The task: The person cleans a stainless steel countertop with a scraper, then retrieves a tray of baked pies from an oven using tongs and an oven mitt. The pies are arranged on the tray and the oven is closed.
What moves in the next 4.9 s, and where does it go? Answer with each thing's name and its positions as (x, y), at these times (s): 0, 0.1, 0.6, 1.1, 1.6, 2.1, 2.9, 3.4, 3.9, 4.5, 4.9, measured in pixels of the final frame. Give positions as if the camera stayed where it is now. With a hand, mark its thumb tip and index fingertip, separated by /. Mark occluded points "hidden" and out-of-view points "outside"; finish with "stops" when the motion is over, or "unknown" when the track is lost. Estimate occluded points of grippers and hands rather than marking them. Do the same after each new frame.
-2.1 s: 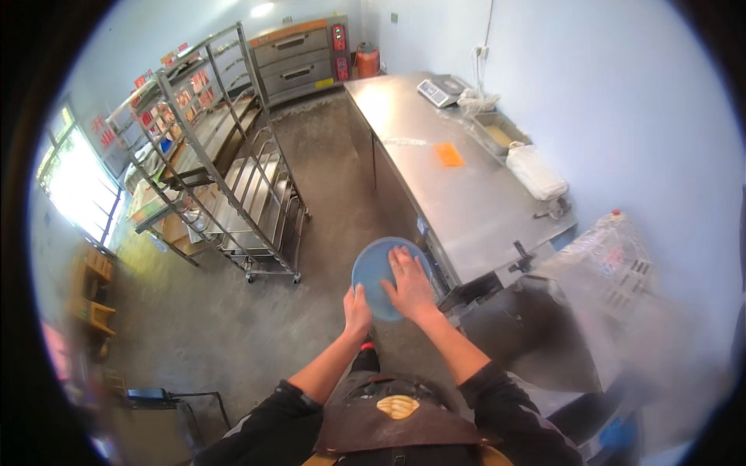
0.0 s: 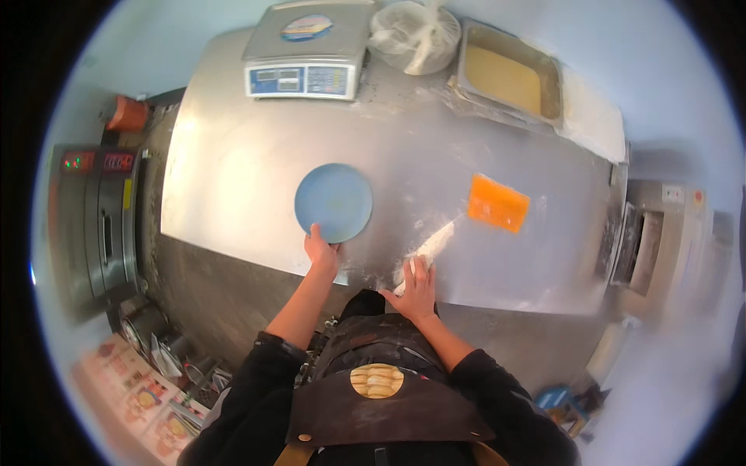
blue plate: (333, 203) (333, 204) (331, 203) (321, 205) (315, 206) (314, 189) (316, 194) (308, 202) (311, 204) (314, 208) (306, 210)
orange dough scraper: (498, 204) (498, 204) (498, 204) (491, 201) (495, 188) (401, 323) (434, 186) (432, 245) (389, 166) (422, 192) (477, 225)
left hand: (314, 225)/(316, 222) (312, 224)/(314, 221) (310, 221)/(311, 219) (307, 232)/(300, 231) (305, 233)/(304, 233) (299, 215)/(300, 217) (301, 220)/(303, 222) (295, 226)/(297, 228) (295, 229)/(299, 231) stops
right hand: (382, 293)/(408, 261) (381, 288)/(409, 258) (415, 200)/(438, 179) (497, 219)/(494, 186) (510, 208)/(505, 196) (415, 330)/(403, 307) (454, 203)/(445, 189) (449, 247)/(441, 230) (409, 172)/(407, 162) (441, 196)/(437, 180) (497, 236)/(491, 221)

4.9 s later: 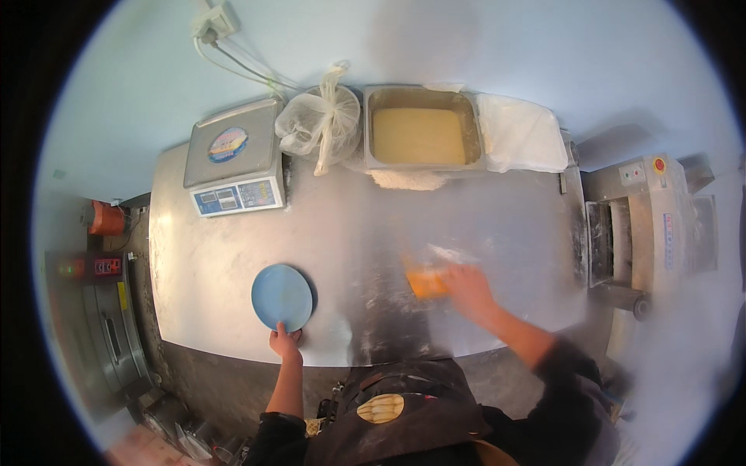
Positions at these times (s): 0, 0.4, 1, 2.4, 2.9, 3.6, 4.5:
blue plate: (282, 298) (297, 271) (312, 201) (310, 193) (310, 193) (310, 193) hidden
orange dough scraper: (431, 281) (422, 211) (410, 241) (473, 239) (473, 239) (473, 239) hidden
metal pan of yellow paste: (421, 130) (421, 130) (421, 130) (391, 240) (407, 219) (363, 157) hidden
left hand: (279, 322)/(283, 322) (303, 298)/(304, 298) (314, 228)/(316, 233) (335, 292)/(336, 288) (356, 267)/(354, 265) (363, 194)/(380, 181) (110, 387)/(107, 374)
right hand: (454, 284)/(445, 271) (444, 223)/(435, 214) (424, 247)/(416, 234) (456, 101)/(460, 91) (468, 105)/(472, 93) (384, 228)/(383, 190) (114, 356)/(115, 352)

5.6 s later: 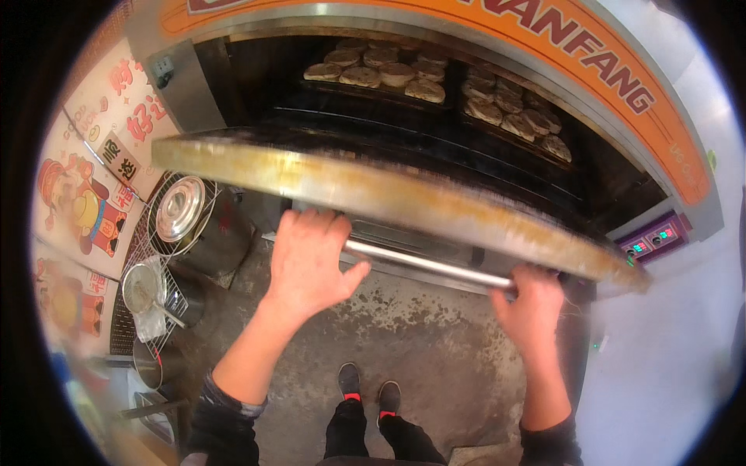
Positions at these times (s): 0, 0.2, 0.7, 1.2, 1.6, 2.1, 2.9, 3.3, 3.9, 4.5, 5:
upper oven door: (399, 204) (410, 224) (364, 163) hidden hidden hidden (466, 171) (467, 209) (400, 242) (505, 229) (505, 229)
slotted metal tongs: hidden hidden hidden hidden hidden hidden (492, 181) (429, 317) (411, 341) (439, 428) (444, 429)
checked oven mitt: hidden hidden hidden hidden hidden hidden (251, 245) (298, 274) (278, 347) (365, 102) (358, 109)
left hand: (357, 260)/(344, 234) (359, 282)/(351, 249) (325, 300)/(293, 244) outside (111, 443)/(116, 443) unknown
right hand: (498, 286)/(514, 283) (474, 302)/(486, 292) (539, 197)/(552, 186) unknown

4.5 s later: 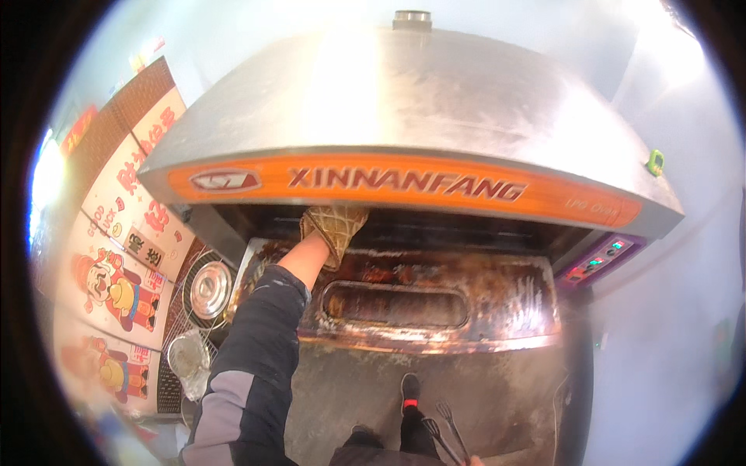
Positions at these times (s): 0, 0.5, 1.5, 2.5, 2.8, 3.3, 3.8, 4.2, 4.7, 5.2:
slotted metal tongs: (448, 437) (452, 437) (413, 330) (398, 238) (396, 242) (408, 230) (422, 261) (374, 253) (369, 247) (364, 230)
checked oven mitt: (335, 227) (332, 227) (287, 353) (275, 423) (274, 458) (303, 423) (291, 433) (285, 441) stops
baking tray of pies: hidden hidden (311, 269) (303, 294) (295, 299) (295, 300) (291, 309) (283, 318) (294, 312) (290, 317)
round baked pie: hidden hidden (369, 208) (369, 208) (367, 209) (374, 207) (359, 229) stops
left hand: (369, 211)/(362, 207) (364, 213)/(359, 210) (314, 334)/(313, 328) (309, 390)/(303, 374) (303, 400)/(292, 384) (312, 373)/(323, 365) (304, 387)/(315, 377) (301, 393)/(314, 383) (306, 396)/(317, 388) (306, 397)/(318, 389)
right hand: (458, 463)/(466, 461) (464, 464)/(468, 460) (425, 361)/(419, 371) (404, 232)/(402, 247) (405, 239)/(404, 250) (429, 251)/(430, 230) (451, 284)/(448, 251) (392, 258)/(392, 267) (383, 262)/(382, 271) (407, 264)/(400, 239)

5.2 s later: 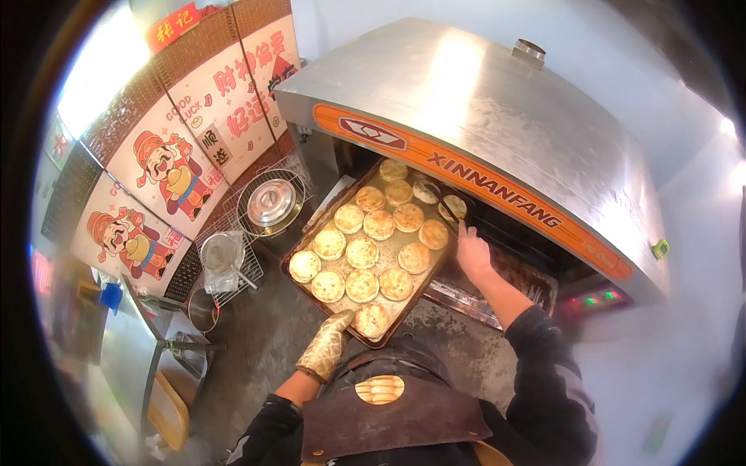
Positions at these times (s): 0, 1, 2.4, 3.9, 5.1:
slotted metal tongs: (444, 206) (430, 193) (421, 192) (425, 216) (397, 267)
right hand: (461, 244)/(464, 223) (445, 201)/(444, 209) (442, 217)/(438, 198) (447, 236)/(448, 229) (400, 278)/(392, 286)

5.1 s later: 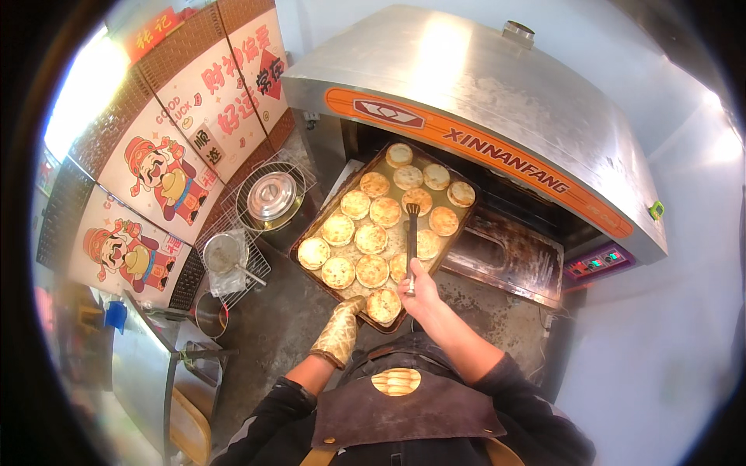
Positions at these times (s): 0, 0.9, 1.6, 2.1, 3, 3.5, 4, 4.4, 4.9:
slotted metal tongs: (411, 247) (447, 238) (447, 254) (446, 240) (417, 248) (404, 241) (394, 212) (393, 197) (413, 236)
right hand: (415, 258)/(408, 266) (464, 274)/(472, 253) (452, 269)/(444, 279) (445, 265)/(443, 266) (437, 263)/(435, 274) (414, 268)/(410, 279) (406, 230)/(403, 241) (413, 235)/(420, 222) (434, 273)/(442, 250)

